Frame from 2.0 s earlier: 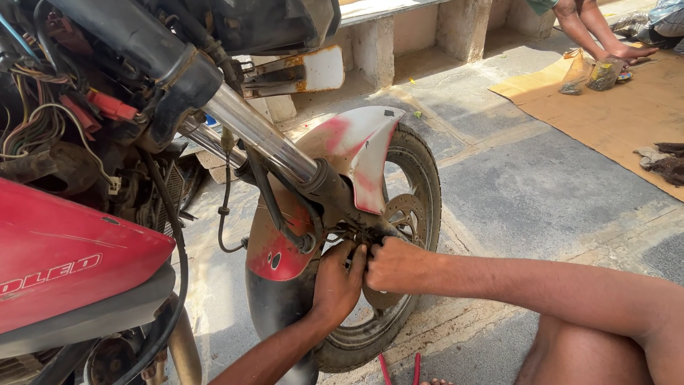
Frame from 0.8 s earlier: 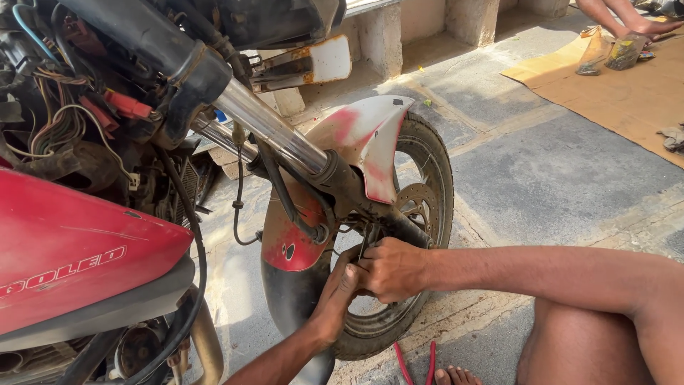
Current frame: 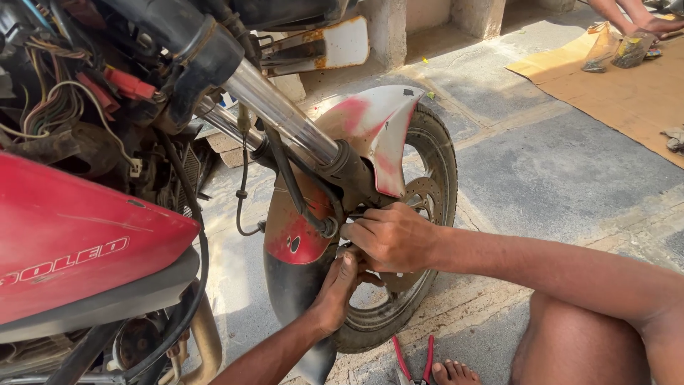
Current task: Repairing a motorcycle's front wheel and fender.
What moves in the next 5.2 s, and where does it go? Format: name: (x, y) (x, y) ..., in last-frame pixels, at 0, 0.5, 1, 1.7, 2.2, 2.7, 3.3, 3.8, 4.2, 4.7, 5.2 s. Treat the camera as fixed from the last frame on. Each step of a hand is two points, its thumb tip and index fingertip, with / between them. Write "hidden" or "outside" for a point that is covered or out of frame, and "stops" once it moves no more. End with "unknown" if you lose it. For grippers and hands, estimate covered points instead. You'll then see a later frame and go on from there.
small metal wrench: (352, 244) (341, 250) (340, 248) (339, 248) (338, 248) (331, 238) (326, 241) (330, 261) (348, 247) (351, 245) (350, 239)
left hand: (346, 254)/(380, 251) (365, 267)/(371, 260) (355, 271)/(324, 238) (344, 270)/(334, 242) (334, 266)/(327, 250) (334, 274)/(333, 267) (331, 244)/(327, 257) (342, 267)/(324, 294) (352, 295)/(339, 266) (365, 294)/(353, 280) (364, 289)/(359, 274)
right hand: (359, 254)/(352, 234) (340, 255)/(350, 228) (330, 258)/(330, 196) (329, 260)/(309, 186) (347, 251)/(337, 149) (342, 235)/(326, 144) (329, 243)/(340, 197) (349, 276)/(342, 259) (361, 219)/(343, 203) (384, 232)/(370, 204) (388, 224)/(367, 206)

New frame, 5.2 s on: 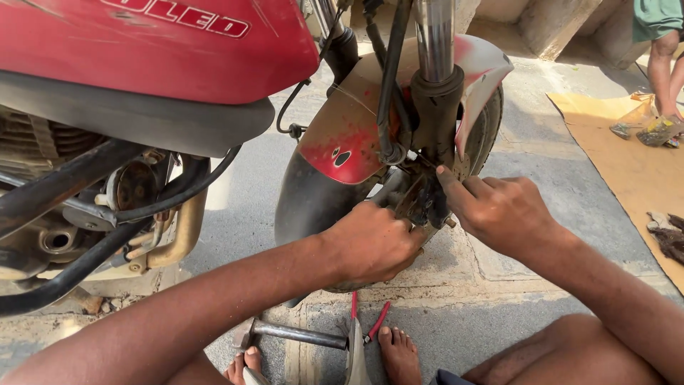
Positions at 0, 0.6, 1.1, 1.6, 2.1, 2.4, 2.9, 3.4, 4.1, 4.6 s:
small metal wrench: (409, 197) (407, 192) (407, 191) (408, 201) (427, 200) (418, 208) (429, 208) hidden hidden hidden
left hand: (406, 253)/(404, 236) (398, 252)/(399, 238) (398, 255)/(403, 237) (401, 261)/(403, 247) (436, 234)/(423, 241) (413, 220)/(423, 228) (429, 203)/(418, 207) (429, 194)/(418, 202) (425, 184)/(413, 192) (443, 215)/(419, 196)
right hand: (457, 198)/(446, 170) (473, 180)/(456, 164) (472, 185)/(466, 162) (473, 192)/(475, 176) (452, 223)/(452, 203) (443, 234)/(432, 211) (434, 242)/(435, 236) (432, 231)/(428, 223) (425, 216)/(425, 211) (422, 229)/(430, 227)

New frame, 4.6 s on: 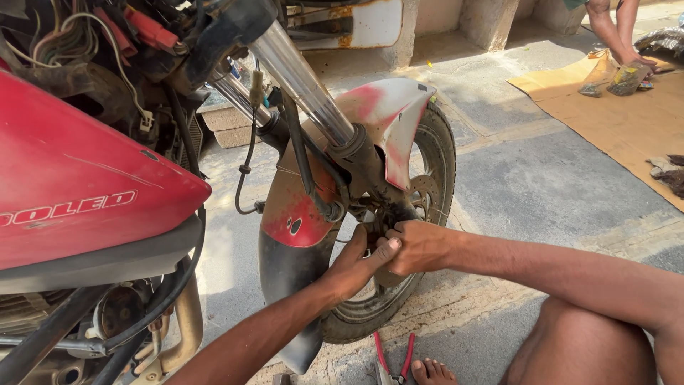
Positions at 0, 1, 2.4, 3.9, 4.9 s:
left hand: (398, 246)/(384, 228) (396, 308)/(358, 234) (403, 267)/(368, 229) (382, 234)/(384, 228) (383, 211)/(379, 220)
right hand: (399, 257)/(404, 253) (374, 271)/(381, 265) (386, 272)/(382, 265) (394, 256)/(389, 252) (396, 256)/(396, 253)

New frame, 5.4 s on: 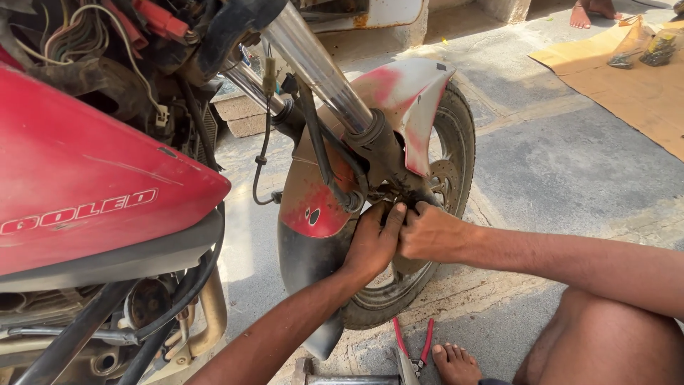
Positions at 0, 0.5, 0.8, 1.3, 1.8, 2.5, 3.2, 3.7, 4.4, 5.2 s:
left hand: (401, 205)/(399, 211) (396, 207)/(395, 213) (396, 208)/(394, 215) (405, 222)/(396, 223) (397, 208)/(403, 226) (395, 219)/(403, 224) (401, 219)/(401, 217) (398, 213)/(398, 208) (390, 208)/(393, 217) (390, 204)/(396, 218)
right hand: (415, 240)/(420, 237) (410, 242)/(421, 237) (415, 246)/(422, 239) (411, 243)/(424, 242) (412, 239)/(430, 225) (397, 215)/(418, 209) (361, 224)/(348, 189) (360, 216)/(350, 195) (356, 209)/(347, 182) (393, 190)/(390, 183)

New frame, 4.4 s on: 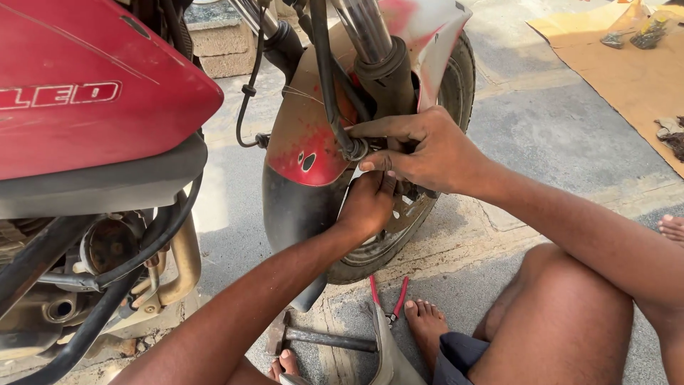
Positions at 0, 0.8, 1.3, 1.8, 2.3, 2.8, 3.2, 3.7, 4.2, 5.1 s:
small metal wrench: hidden (402, 178) (395, 171) (389, 165) (383, 159) (382, 165) (399, 198) (406, 195) (402, 198) (428, 205)
left hand: (394, 170)/(394, 180) (396, 165)/(400, 181) (397, 166)/(397, 174) (390, 168)/(385, 172) (386, 160)/(385, 165) (393, 183)/(387, 192) (413, 205)/(404, 217) (414, 215)/(409, 222) (393, 219)/(386, 218) (399, 193)/(394, 158)
right hand: (367, 165)/(357, 134) (409, 147)/(407, 137) (405, 147)/(409, 135) (416, 143)/(421, 134) (419, 142)/(428, 135) (419, 180)/(391, 162) (423, 188)/(401, 176) (419, 180)/(422, 174) (423, 186)/(425, 180) (441, 213)/(449, 212)

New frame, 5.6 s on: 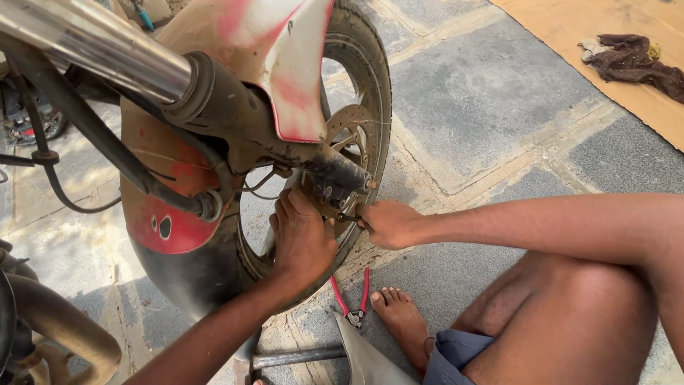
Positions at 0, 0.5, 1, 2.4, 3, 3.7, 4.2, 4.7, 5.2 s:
small metal wrench: (349, 218) (349, 215) (350, 215) (332, 222) (348, 229) (379, 187) (395, 165) (331, 227) (401, 148)
left hand: (326, 223)/(301, 188) (330, 229)/(301, 196) (335, 229)/(301, 195) (307, 218)/(285, 180) (302, 248)/(292, 200) (246, 307)/(253, 274) (222, 326)/(110, 283) (228, 320)/(99, 289) (232, 326)/(93, 297)
right hand: (373, 229)/(369, 222) (364, 218)/(368, 216) (345, 218)/(363, 228) (331, 218)/(342, 240) (337, 217)/(336, 221) (328, 202)/(348, 220) (394, 169)/(413, 179) (337, 231)/(335, 227) (388, 148)/(388, 150)

